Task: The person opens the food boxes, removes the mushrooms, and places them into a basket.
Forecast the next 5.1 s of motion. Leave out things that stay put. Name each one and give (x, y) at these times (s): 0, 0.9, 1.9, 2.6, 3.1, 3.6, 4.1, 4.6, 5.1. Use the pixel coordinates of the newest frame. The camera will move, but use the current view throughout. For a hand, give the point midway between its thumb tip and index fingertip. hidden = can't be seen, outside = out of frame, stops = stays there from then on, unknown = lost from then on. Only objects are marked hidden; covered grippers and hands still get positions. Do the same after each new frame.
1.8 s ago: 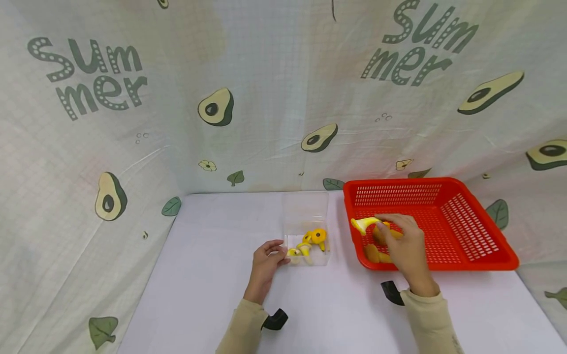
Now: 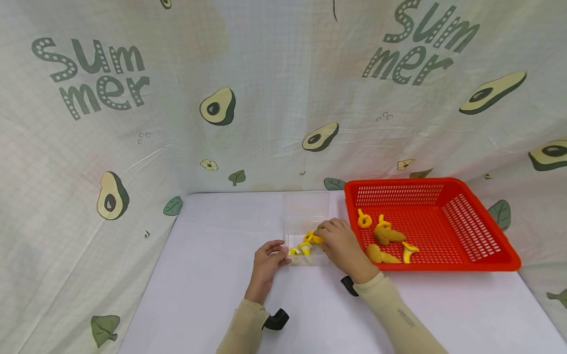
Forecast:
yellow toy mushroom: (316, 239) (313, 238) (314, 238) (356, 229) (374, 230) (377, 231) (370, 242) (369, 236) (369, 236)
right hand: (319, 243) (317, 242) (318, 237) (362, 230) (383, 231) (386, 233) (374, 234) (329, 242) (307, 247)

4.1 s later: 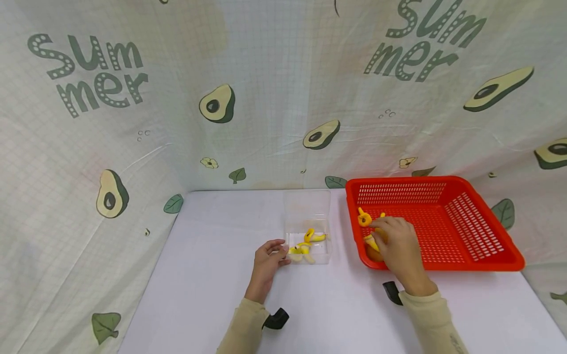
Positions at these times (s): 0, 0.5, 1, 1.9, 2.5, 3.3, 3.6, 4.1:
yellow toy mushroom: (313, 236) (313, 236) (313, 236) (306, 242) (303, 246) (343, 227) (361, 228) (385, 229)
right hand: (375, 233) (330, 241) (307, 246) (305, 248) (303, 246) (351, 230) (374, 232) (399, 232)

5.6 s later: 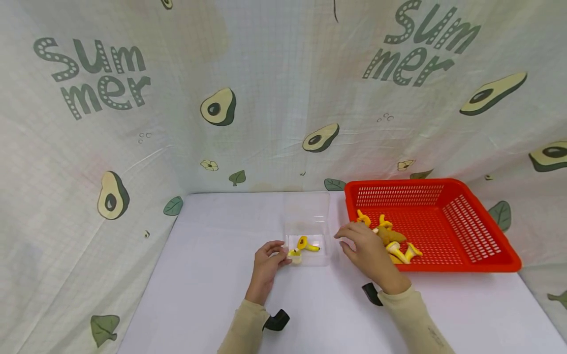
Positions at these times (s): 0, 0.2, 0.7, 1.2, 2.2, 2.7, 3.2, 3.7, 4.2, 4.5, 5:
yellow toy mushroom: (307, 244) (307, 244) (304, 246) (304, 245) (328, 227) (372, 227) (393, 233) (393, 235) (386, 247) stops
right hand: (341, 244) (322, 245) (307, 248) (304, 246) (334, 230) (383, 233) (405, 236) (405, 239) (389, 239) (340, 248) (304, 252)

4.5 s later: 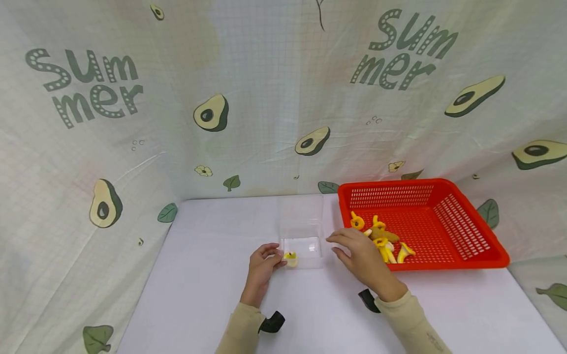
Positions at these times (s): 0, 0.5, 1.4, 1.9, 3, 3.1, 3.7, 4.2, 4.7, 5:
yellow toy mushroom: (291, 259) (291, 259) (292, 253) (322, 230) (395, 224) (401, 224) (414, 234) stops
right hand: (333, 249) (298, 254) (298, 255) (333, 238) (411, 224) (417, 224) (423, 228) (394, 234) (358, 253) (344, 265)

